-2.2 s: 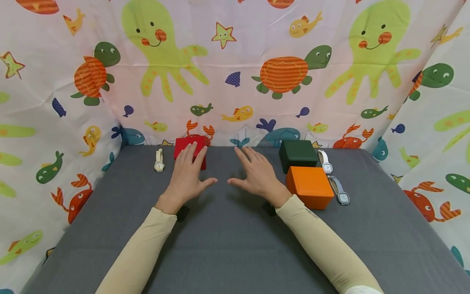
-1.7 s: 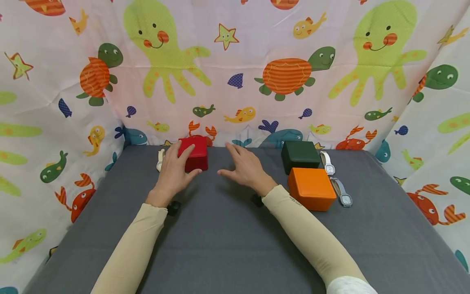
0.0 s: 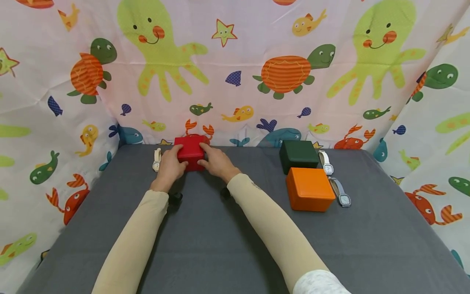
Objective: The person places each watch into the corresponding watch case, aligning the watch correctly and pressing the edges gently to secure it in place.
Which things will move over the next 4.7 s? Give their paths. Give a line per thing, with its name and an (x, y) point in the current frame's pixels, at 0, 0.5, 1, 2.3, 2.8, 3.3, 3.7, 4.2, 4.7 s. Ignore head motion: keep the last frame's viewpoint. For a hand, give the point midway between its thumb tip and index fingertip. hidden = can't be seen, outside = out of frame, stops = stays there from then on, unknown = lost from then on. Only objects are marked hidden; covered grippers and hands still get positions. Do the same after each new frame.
red watch case: (191, 153) (192, 154) (199, 158) (219, 167) stops
left hand: (187, 154) (189, 155) (198, 159) (209, 169) (210, 176) stops
right hand: (202, 153) (204, 154) (213, 158) (232, 168) (231, 171) (232, 167) (232, 166) (231, 167) (226, 172)

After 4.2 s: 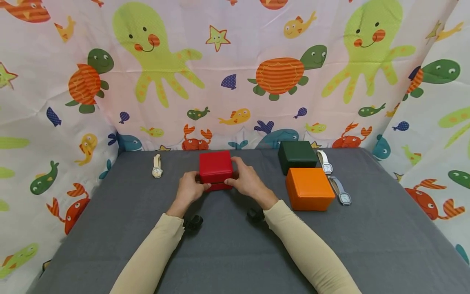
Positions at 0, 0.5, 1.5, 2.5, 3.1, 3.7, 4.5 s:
right hand: (230, 169) (225, 174) (228, 175) (224, 156) (224, 141) (224, 137) (223, 165)

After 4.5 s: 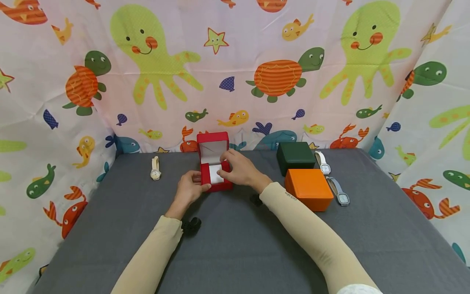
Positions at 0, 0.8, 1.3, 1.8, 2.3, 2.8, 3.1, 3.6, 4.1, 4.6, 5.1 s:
cream watch with round face: (155, 171) (155, 171) (155, 171) (155, 171) (157, 168) (158, 167) (160, 169) (166, 169) (187, 165) (210, 165) (225, 167)
white watch cushion: (216, 174) (216, 175) (216, 174) (216, 174) (216, 173) (216, 173) (217, 172) (217, 171) (217, 170) (218, 172) (227, 171)
left hand: (207, 178) (208, 178) (201, 175) (177, 167) (162, 169) (162, 171) (162, 171) (169, 168) (188, 165) (206, 164) (217, 168)

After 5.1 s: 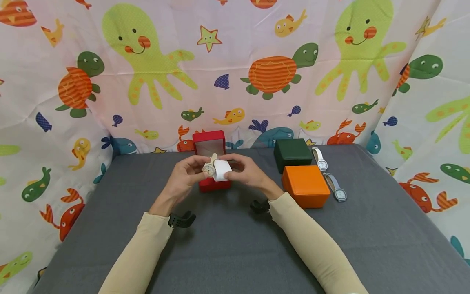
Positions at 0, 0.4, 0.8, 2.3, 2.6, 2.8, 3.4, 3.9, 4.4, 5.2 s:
cream watch with round face: (209, 168) (210, 168) (212, 170) (208, 173) (206, 173) (206, 172) (204, 172) (204, 172) (212, 172) (213, 180)

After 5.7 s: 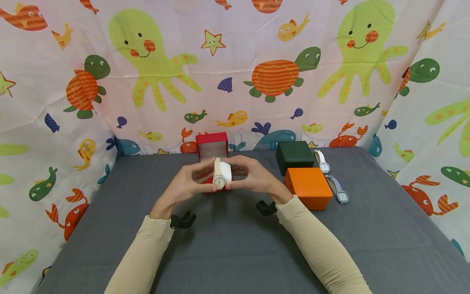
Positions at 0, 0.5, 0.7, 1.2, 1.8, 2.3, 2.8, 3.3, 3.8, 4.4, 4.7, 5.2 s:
left hand: (219, 172) (221, 174) (221, 174) (224, 176) (224, 175) (221, 173) (223, 177) (227, 176) (229, 176) (226, 174) stops

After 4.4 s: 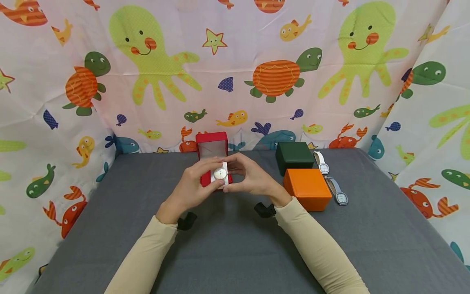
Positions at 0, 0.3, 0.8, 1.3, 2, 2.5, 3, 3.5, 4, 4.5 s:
left hand: (226, 175) (224, 178) (222, 176) (223, 171) (223, 177) (219, 176) stops

